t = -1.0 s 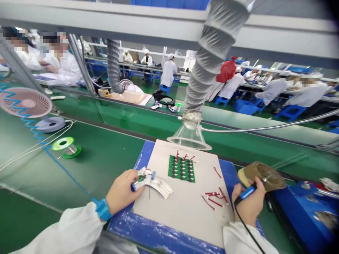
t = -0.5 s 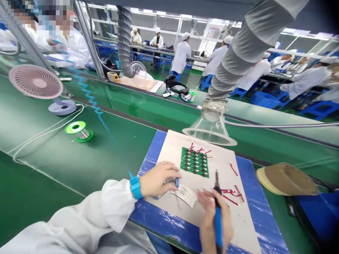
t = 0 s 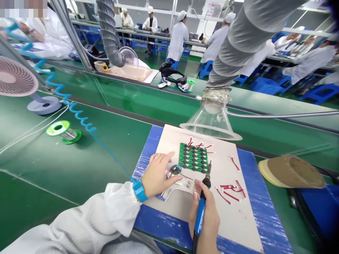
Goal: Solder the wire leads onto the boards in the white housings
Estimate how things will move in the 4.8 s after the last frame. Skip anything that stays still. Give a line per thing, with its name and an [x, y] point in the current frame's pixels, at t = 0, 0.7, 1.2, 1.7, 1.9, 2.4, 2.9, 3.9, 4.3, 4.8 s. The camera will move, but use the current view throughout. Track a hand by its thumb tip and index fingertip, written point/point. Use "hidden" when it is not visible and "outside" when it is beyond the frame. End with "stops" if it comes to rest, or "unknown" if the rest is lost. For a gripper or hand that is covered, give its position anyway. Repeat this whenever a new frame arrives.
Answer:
blue soldering iron: [202, 201] [208, 199] [214, 201] [220, 202] [219, 207] [205, 220] [204, 220] [204, 217] [204, 214] [204, 213]
white housing with wired boards: [179, 183] [187, 183] [189, 187] [184, 188] [178, 185] [176, 184] stops
left hand: [180, 176]/[175, 156] [184, 192]/[187, 193] [189, 200]/[187, 201] [177, 183]/[176, 188] [168, 170]/[166, 174] [166, 170]/[162, 172] [166, 171]/[162, 173] [167, 171]/[164, 174] stops
right hand: [195, 192]/[198, 182] [200, 203]/[201, 203] unknown

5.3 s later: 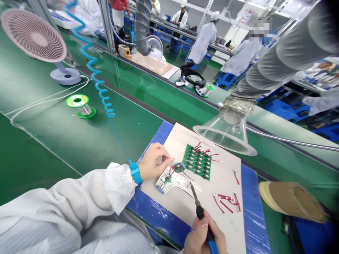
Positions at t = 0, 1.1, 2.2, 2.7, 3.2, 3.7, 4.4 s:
blue soldering iron: [202, 217] [193, 202] [200, 224] [196, 229] [195, 228] [198, 230] [199, 228]
white housing with wired boards: [176, 181] [174, 184] [176, 187] stops
left hand: [173, 159]/[168, 162] [174, 174]/[173, 176] [182, 183]/[181, 186] stops
right hand: [198, 221]/[207, 212] [192, 200]/[193, 185] [194, 226]/[197, 218] [193, 226]/[195, 220] [192, 227]/[193, 218] [194, 229]/[196, 220] [195, 227]/[198, 220]

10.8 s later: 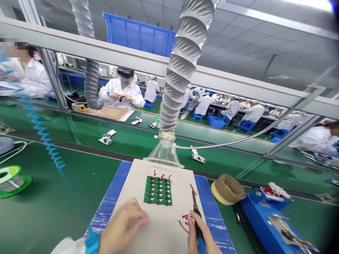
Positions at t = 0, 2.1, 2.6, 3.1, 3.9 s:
blue soldering iron: hidden [170, 239] [177, 238] [166, 229] [161, 239]
white housing with wired boards: [198, 155] outside outside [124, 234] [119, 220]
left hand: [145, 213]/[145, 221] [128, 170]/[129, 173] [128, 171]/[129, 175] [127, 171]/[128, 175] [137, 219]/[138, 206]

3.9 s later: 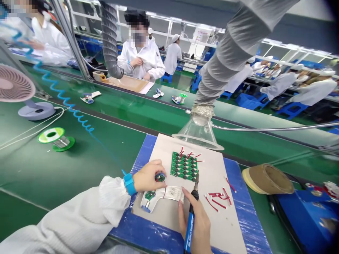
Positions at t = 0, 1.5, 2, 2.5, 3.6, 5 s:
blue soldering iron: [192, 210] hidden hidden hidden [188, 225] [183, 220]
white housing with wired boards: [160, 193] [150, 182] [148, 185] [147, 186] [147, 189] [166, 202]
left hand: [166, 187]/[166, 177] [157, 178]/[156, 182] [158, 178]/[156, 183] [158, 177]/[156, 182] [160, 177]/[159, 180] [138, 200]/[146, 188]

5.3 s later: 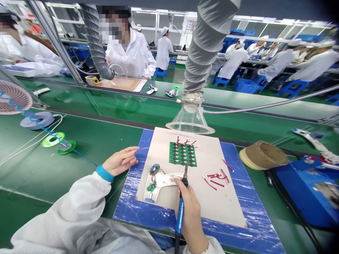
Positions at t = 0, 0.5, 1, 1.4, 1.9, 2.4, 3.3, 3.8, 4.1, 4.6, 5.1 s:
blue soldering iron: [182, 199] [181, 198] [180, 197] [180, 197] [187, 203] [188, 206] [185, 209] [189, 210] [188, 208] stops
left hand: [137, 153]/[140, 150] [165, 173]/[166, 174] [159, 168]/[156, 169] [168, 176]/[163, 176] [169, 174]/[169, 176] [167, 177]/[166, 181] stops
right hand: [180, 194]/[177, 179] [178, 195]/[177, 180] [178, 195]/[176, 179] [178, 194]/[176, 178] [182, 196]/[179, 183] [186, 206]/[185, 194] [184, 207]/[182, 197] [189, 209]/[186, 199] unknown

